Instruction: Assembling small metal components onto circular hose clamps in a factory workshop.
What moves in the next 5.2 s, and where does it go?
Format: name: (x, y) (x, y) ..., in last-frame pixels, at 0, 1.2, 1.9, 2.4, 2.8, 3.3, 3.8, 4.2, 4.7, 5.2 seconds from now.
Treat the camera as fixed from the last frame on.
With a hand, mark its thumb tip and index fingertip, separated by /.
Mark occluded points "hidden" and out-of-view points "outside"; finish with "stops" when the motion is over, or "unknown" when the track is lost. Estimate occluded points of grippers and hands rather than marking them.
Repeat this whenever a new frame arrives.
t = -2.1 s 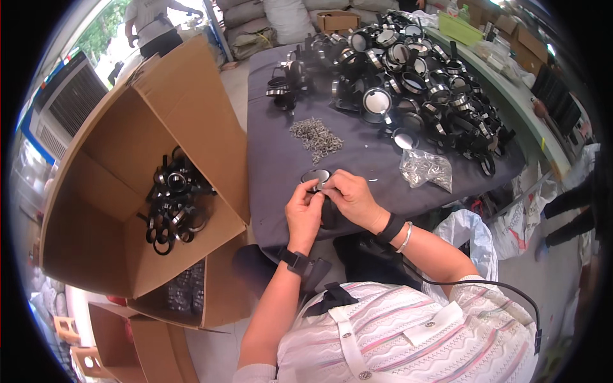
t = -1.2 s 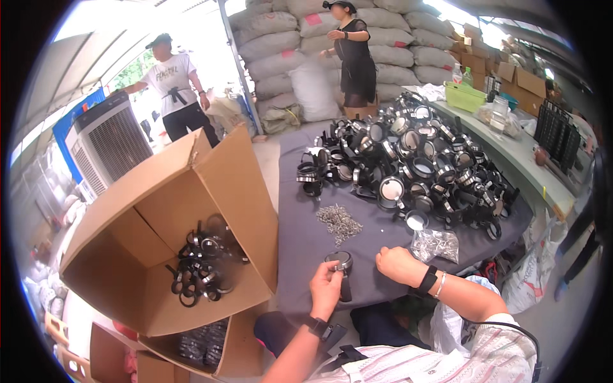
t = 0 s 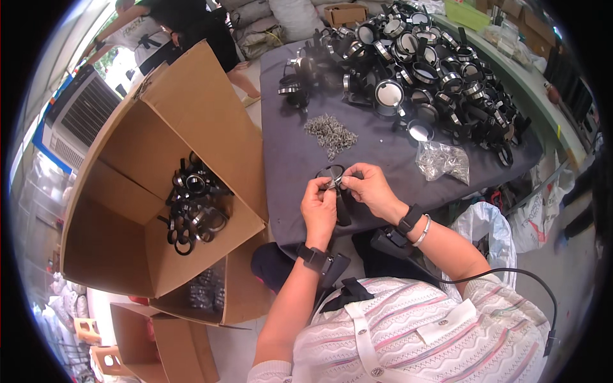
black ring clamp with handle and metal lid: (332, 177) (341, 176) (336, 181) (331, 181) (329, 180) (333, 178) (381, 47) hidden hidden hidden
small black tool: hidden hidden (370, 174) (342, 181) (333, 182) (345, 158) (357, 134) (366, 115) (345, 193) (343, 202)
left hand: (330, 188)/(329, 180) (339, 183)/(340, 179) (326, 186)/(325, 187) (326, 189)/(325, 190) (332, 194)/(323, 191) (321, 187)/(312, 184) (321, 189)/(323, 180) (326, 190)/(326, 183) (226, 221)/(227, 220) (225, 206)/(207, 207)
right hand: (342, 179)/(342, 178) (351, 185)/(359, 174) (368, 182)/(366, 173) (339, 190)/(335, 181) (335, 189)/(332, 178) (331, 169)/(331, 168) (393, 33)/(390, 36) (360, 122)/(360, 119) (343, 199)/(342, 191) (341, 208)/(340, 199)

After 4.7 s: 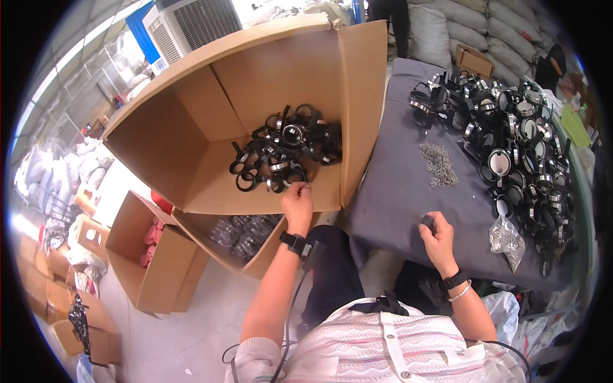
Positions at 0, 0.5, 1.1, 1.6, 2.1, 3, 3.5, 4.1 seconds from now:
black ring clamp with handle and steel band: hidden hidden hidden hidden hidden hidden (321, 170) (422, 202)
small black tool: (427, 221) (421, 228) (412, 224) (416, 226) (419, 228) (424, 223) (427, 220) hidden
left hand: (308, 184)/(309, 183) (306, 170)/(289, 161) (270, 158)/(268, 156) (275, 165)/(265, 161) (285, 169)/(282, 165) (267, 150)/(264, 143) (331, 202)/(324, 188) (413, 220)/(416, 194)
right hand: (423, 225)/(426, 219) (417, 232)/(420, 224) (409, 230)/(412, 222) (415, 231)/(416, 223) (417, 232)/(421, 225) (408, 232)/(413, 226) (421, 222)/(422, 215) (420, 223)/(418, 227)

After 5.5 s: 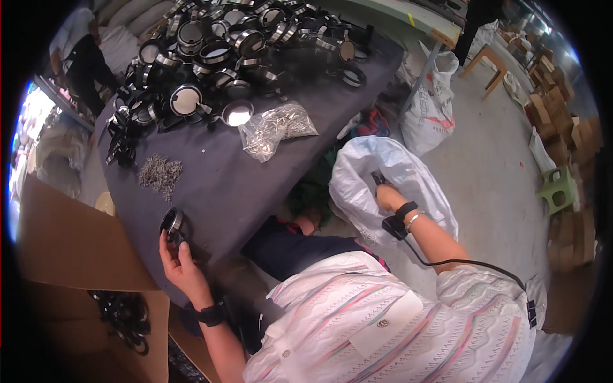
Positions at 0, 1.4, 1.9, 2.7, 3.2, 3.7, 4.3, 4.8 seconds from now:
left hand: (183, 244)/(165, 231) (185, 248)/(169, 235) (185, 246)/(169, 234) (184, 247)/(168, 234) (184, 247)/(169, 235) (186, 248)/(172, 237) (194, 240)/(174, 229) (196, 235)/(174, 226)
right hand: (382, 200)/(382, 199) (363, 213)/(363, 209) (363, 218)/(363, 215) (363, 227)/(364, 224) (366, 222)/(367, 219) (370, 218)/(370, 215) (376, 193)/(376, 190) (369, 167)/(369, 165)

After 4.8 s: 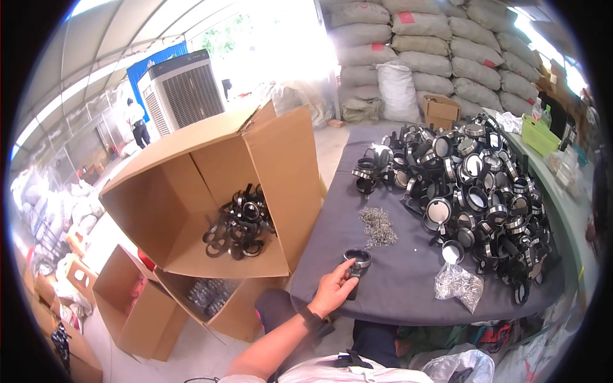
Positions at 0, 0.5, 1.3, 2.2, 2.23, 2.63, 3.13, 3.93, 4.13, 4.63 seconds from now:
right hand: (462, 360)/(464, 359) (470, 351)/(473, 350) (465, 378)/(470, 374) (433, 272)/(435, 271) (427, 266)/(429, 266) (420, 258)/(438, 259) (391, 251)/(401, 249) (381, 308)/(381, 304) (384, 306)/(384, 302) (382, 300)/(380, 292)

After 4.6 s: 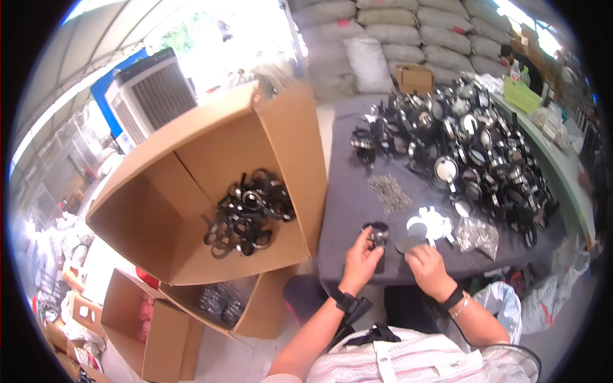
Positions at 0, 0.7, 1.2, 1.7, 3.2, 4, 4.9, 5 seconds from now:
round tabbed metal lid: (407, 245) (377, 229) stops
right hand: (412, 263)/(410, 256) (386, 237)/(386, 234) (387, 242)/(386, 237) (385, 247)/(383, 241) (392, 215)/(391, 206) (382, 197)/(384, 197) (366, 208)/(366, 204) (367, 206)/(368, 203)

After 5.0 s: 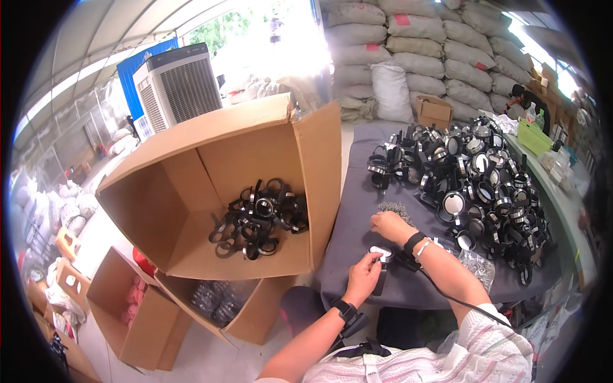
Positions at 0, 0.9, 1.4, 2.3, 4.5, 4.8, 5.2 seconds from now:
right hand: (375, 230)/(376, 226) (385, 265)/(390, 263) (384, 262)/(388, 261) (461, 267)/(460, 266) (388, 260)/(387, 264) stops

